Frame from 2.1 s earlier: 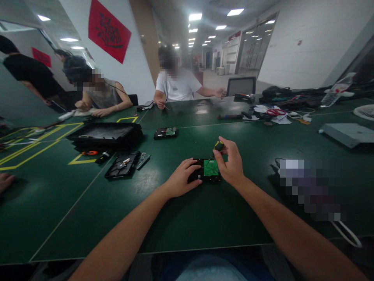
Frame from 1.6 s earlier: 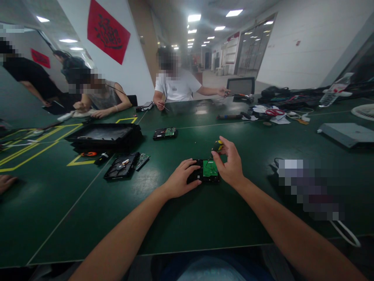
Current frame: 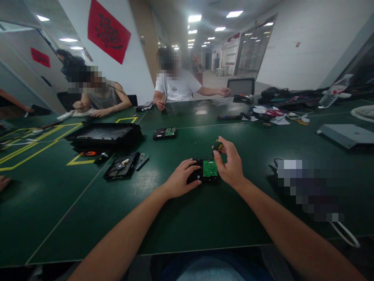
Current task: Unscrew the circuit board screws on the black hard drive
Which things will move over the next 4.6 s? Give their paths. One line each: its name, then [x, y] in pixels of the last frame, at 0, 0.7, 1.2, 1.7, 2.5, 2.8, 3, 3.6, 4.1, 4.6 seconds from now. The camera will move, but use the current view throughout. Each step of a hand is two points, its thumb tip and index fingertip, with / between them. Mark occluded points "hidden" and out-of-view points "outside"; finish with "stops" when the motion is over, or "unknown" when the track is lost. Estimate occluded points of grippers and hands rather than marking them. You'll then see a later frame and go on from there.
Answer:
left hand: [199, 182]/[202, 167] [200, 182]/[203, 167] [199, 183]/[202, 168] [255, 207]/[263, 199] [356, 222]/[328, 196] [255, 181]/[260, 173] [193, 162]/[195, 158] [190, 161]/[191, 163] [190, 162]/[189, 168] [200, 181]/[201, 164]

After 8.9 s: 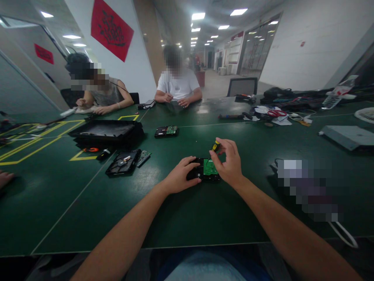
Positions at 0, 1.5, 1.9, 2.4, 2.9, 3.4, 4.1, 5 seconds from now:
right hand: [214, 152]/[216, 138] [214, 152]/[217, 136] [214, 151]/[218, 137] [216, 150]/[220, 136] [218, 150]/[221, 136] [219, 150]/[221, 136] [216, 150]/[222, 135] [225, 141]/[220, 139]

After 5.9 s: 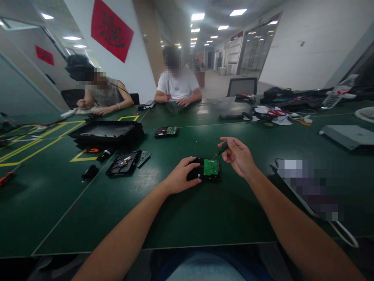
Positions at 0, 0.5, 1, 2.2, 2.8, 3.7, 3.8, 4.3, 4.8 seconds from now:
yellow and black screwdriver: [221, 150] [223, 149] [222, 148] [220, 151] [219, 151] [220, 150] [220, 150] [220, 149] [212, 145]
right hand: [228, 139]/[222, 139] [232, 136]/[226, 139] [233, 136]/[226, 139] [229, 138]/[223, 141] [226, 140]/[221, 142] [226, 141]/[218, 144] [226, 141]/[217, 143] [226, 140]/[216, 144] [215, 134]/[209, 142]

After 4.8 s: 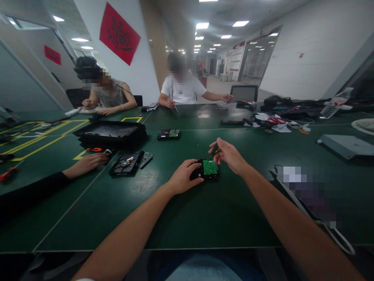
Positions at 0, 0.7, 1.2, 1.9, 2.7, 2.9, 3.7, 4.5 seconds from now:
left hand: [202, 180]/[203, 164] [199, 179]/[198, 160] stops

